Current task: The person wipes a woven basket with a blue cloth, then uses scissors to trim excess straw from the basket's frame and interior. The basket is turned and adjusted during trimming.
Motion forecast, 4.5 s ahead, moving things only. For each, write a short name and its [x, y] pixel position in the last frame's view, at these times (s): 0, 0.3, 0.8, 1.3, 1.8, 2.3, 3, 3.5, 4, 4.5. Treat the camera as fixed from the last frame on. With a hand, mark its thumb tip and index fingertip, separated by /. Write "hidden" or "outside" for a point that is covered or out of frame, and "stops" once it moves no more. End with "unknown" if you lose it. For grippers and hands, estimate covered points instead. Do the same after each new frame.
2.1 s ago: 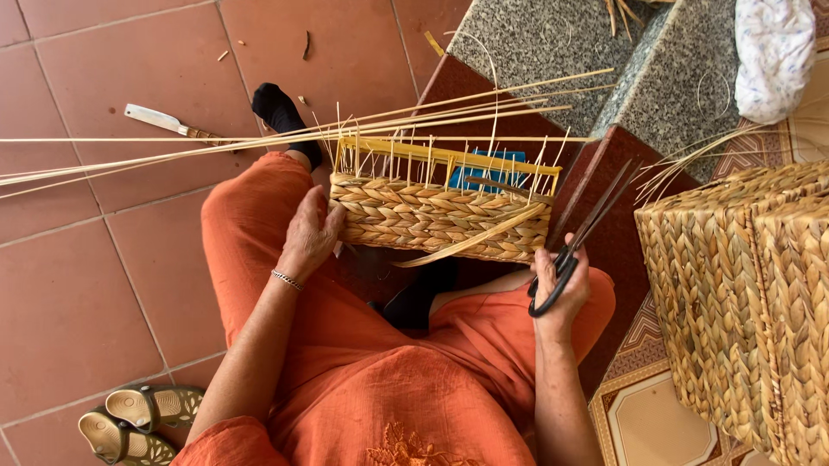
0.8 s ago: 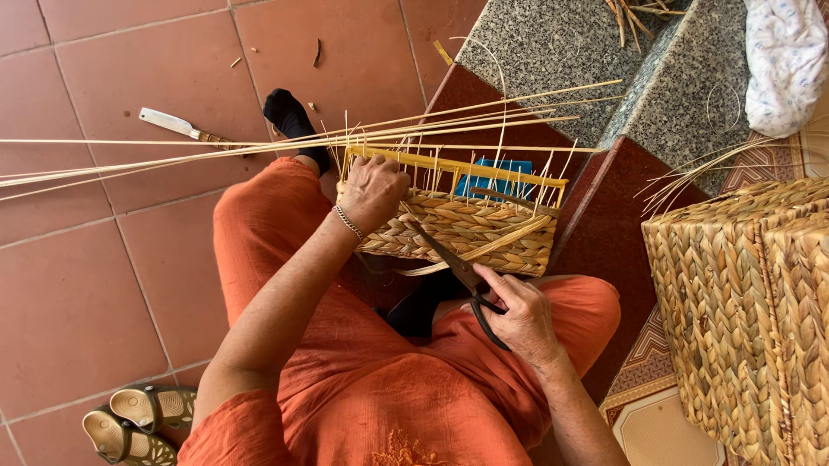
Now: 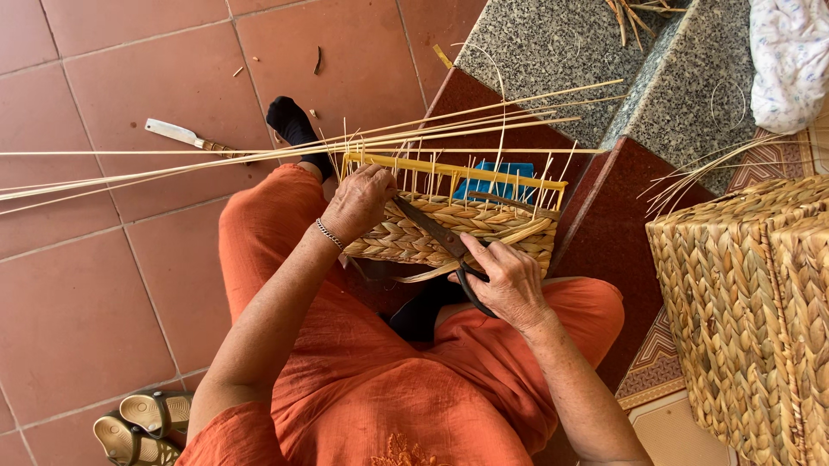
small woven basket with yellow frame: [451, 217] [451, 218] [448, 211] [453, 210] [454, 203] [460, 202] [457, 204] stops
large black-handled scissors: [456, 249] [450, 248] [507, 244] [568, 229] [572, 220] [449, 272] [435, 268] [435, 274] [432, 272] [523, 257]
left hand: [392, 191]/[388, 190] [394, 192]/[391, 187] [295, 173]/[290, 149] [342, 244]/[339, 233] [342, 240]/[340, 233] [357, 242]/[362, 246] [361, 245]/[364, 246] [359, 245]/[362, 247] [359, 248]/[361, 248] [332, 243]/[334, 241]
right hand: [452, 279]/[463, 234] [451, 274]/[456, 232] [494, 258]/[511, 227] [546, 249]/[570, 229] [546, 238]/[580, 217] [460, 292]/[450, 266] [436, 271]/[438, 282] [438, 286]/[428, 270] [438, 276]/[430, 275] [531, 277]/[522, 247]

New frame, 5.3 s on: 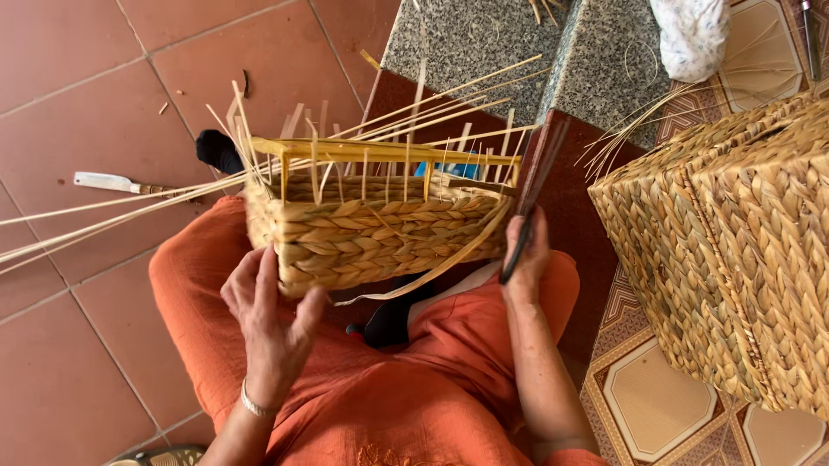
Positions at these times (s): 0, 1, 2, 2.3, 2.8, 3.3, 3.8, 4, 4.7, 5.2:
small woven basket with yellow frame: [382, 217] [395, 236] [412, 273] [410, 275] [413, 289] [415, 282] [416, 282] [420, 277] [424, 267] [421, 240]
large black-handled scissors: [528, 201] [508, 250] [520, 285] [525, 293] [626, 323] [570, 316] [561, 357] stops
left hand: [321, 287]/[271, 243] [436, 321]/[445, 300] [378, 296]/[391, 277] [410, 287]/[420, 265] [419, 330]/[428, 304] [421, 325]/[431, 296] [358, 319]/[330, 281] [342, 305]/[331, 274] [335, 286]/[343, 264] [333, 242]/[341, 236]
right hand: [513, 220]/[524, 201] [482, 263]/[507, 232] [487, 289]/[509, 258] [488, 295]/[509, 265] [586, 323]/[602, 309] [547, 329]/[573, 314] [571, 298]/[579, 290] [493, 295]/[522, 267] [489, 267]/[519, 240] [386, 321]/[400, 256]

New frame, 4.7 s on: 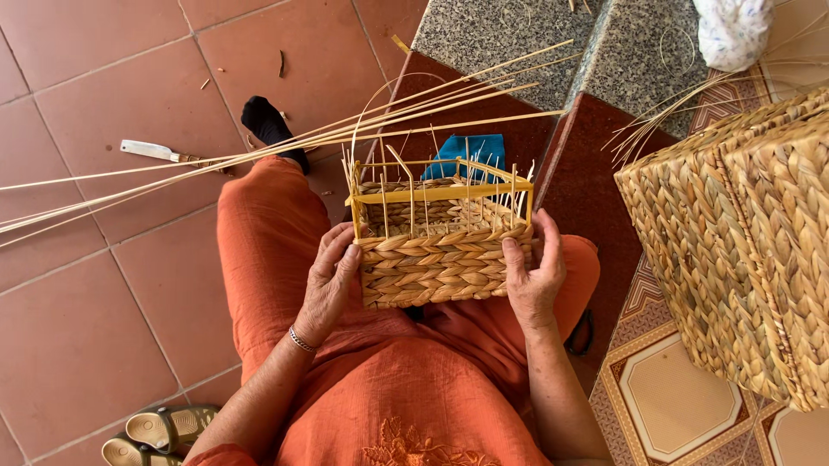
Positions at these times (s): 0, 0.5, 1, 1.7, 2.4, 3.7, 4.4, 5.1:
small woven basket with yellow frame: [443, 236] [442, 209] [446, 237] [425, 231] [402, 177] [342, 199] [357, 215] [310, 207]
large black-handled scissors: [583, 326] [583, 326] hidden hidden hidden hidden [580, 297] [602, 300]
left hand: [355, 248]/[364, 229] [355, 208]/[364, 204] [379, 265]/[381, 257] [328, 254]/[350, 219] [308, 298]/[289, 186] [271, 309]/[223, 227] [281, 299]/[247, 242] [227, 209]/[239, 176]
right hand: [508, 240]/[540, 214] [402, 286]/[421, 222] [564, 240]/[560, 215] [545, 243]/[520, 222] [524, 293]/[556, 252] [472, 279]/[473, 220] [553, 313]/[582, 298] [584, 295]/[598, 296]

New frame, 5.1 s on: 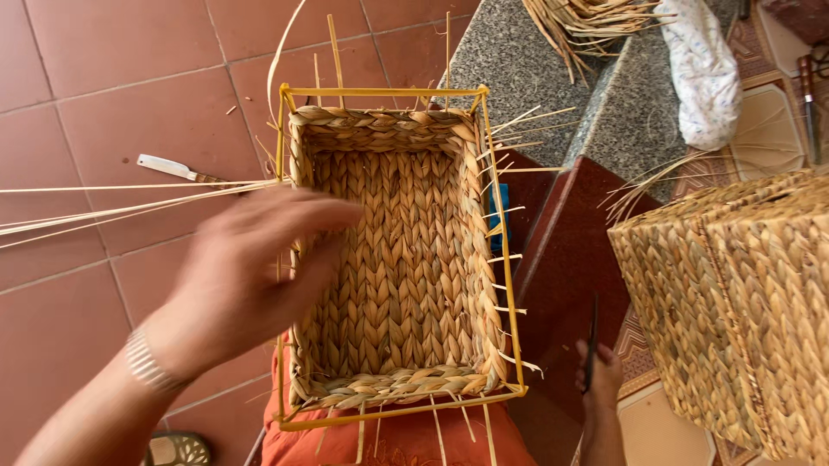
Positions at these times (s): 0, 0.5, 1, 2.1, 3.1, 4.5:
small woven basket with yellow frame: [392, 256] [398, 252] [411, 248] [391, 253] stops
large black-handled scissors: [592, 347] [640, 279] [523, 243] [539, 248] [384, 140] [348, 137]
long loose straw strand: [284, 39] [284, 39] [284, 39] [284, 39] outside outside
left hand: [321, 253]/[338, 226] [434, 223]/[442, 211] [468, 222]/[473, 196] [413, 179]/[398, 163] [261, 28]/[249, 33] [261, 22]/[255, 33]
right hand: [577, 341]/[589, 343] [654, 351]/[669, 261] [570, 259]/[573, 221] [574, 296]/[557, 222] [393, 196]/[404, 124] [360, 192]/[363, 120]

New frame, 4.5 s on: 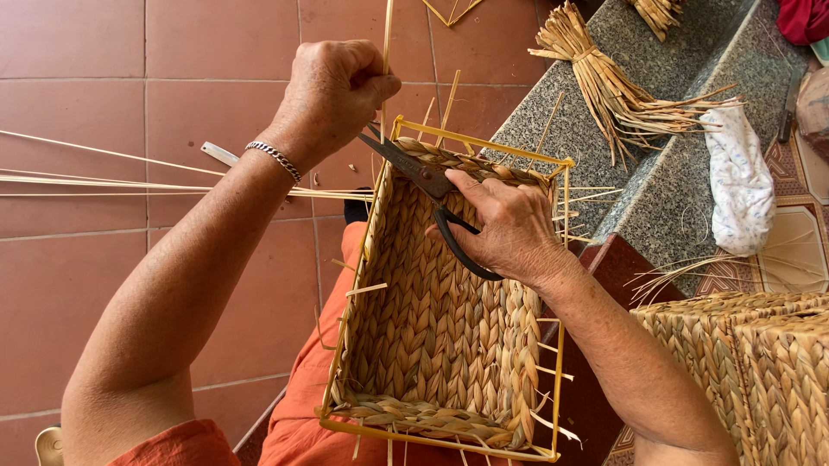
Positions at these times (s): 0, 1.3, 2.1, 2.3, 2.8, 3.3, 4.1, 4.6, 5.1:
small woven basket with yellow frame: [443, 298] [443, 298] [443, 298] [443, 298] [443, 298] [443, 298] [468, 290] stops
large black-handled scissors: [435, 184] [654, 296] outside outside [660, 424] outside [483, 406] [475, 404] [462, 409]
long loose straw strand: [387, 32] [214, 162] [649, 263] [648, 261] [572, 233] [572, 233] hidden hidden hidden
left hand: [394, 78]/[385, 85] [256, 176]/[270, 164] [633, 295]/[616, 291] [628, 290]/[607, 263] [412, 320]/[409, 318] [408, 340]/[397, 346] [342, 404]/[352, 380] [341, 398]/[333, 392] [316, 389]/[323, 355]
right hand: [433, 234]/[451, 173] [639, 320]/[649, 286] outside outside [629, 437]/[660, 397] outside/[586, 443] outside/[505, 386] outside/[496, 381] outside/[481, 385]

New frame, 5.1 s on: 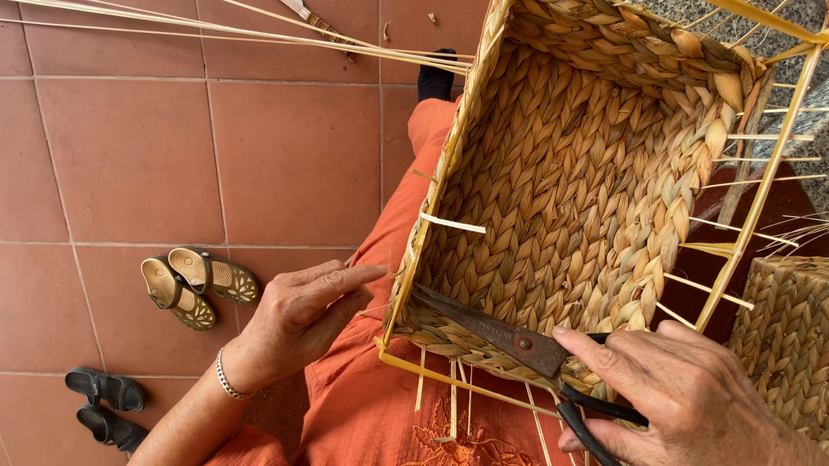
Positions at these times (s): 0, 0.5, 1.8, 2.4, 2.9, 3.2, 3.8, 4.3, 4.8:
small woven basket with yellow frame: [576, 201] [575, 203] [573, 194] [575, 196] [542, 220] [547, 215] [554, 218] [556, 217] [553, 210]
large black-handled scissors: [534, 348] [536, 351] [546, 345] [548, 363] [710, 413] [612, 400] [569, 368] [568, 366] [555, 355]
left hand: [368, 299]/[379, 266] [380, 309]/[374, 302] [371, 318]/[363, 324] [349, 307]/[347, 316] [377, 338]/[382, 252] [367, 316]/[375, 238] [400, 295]/[409, 243] stops
right hand: [578, 442]/[565, 329] [588, 445]/[570, 329] [594, 418]/[554, 343] [595, 417]/[552, 360] outside/[736, 393] outside/[661, 393] [621, 443]/[600, 373] [616, 440]/[604, 371] [643, 401]/[597, 345]

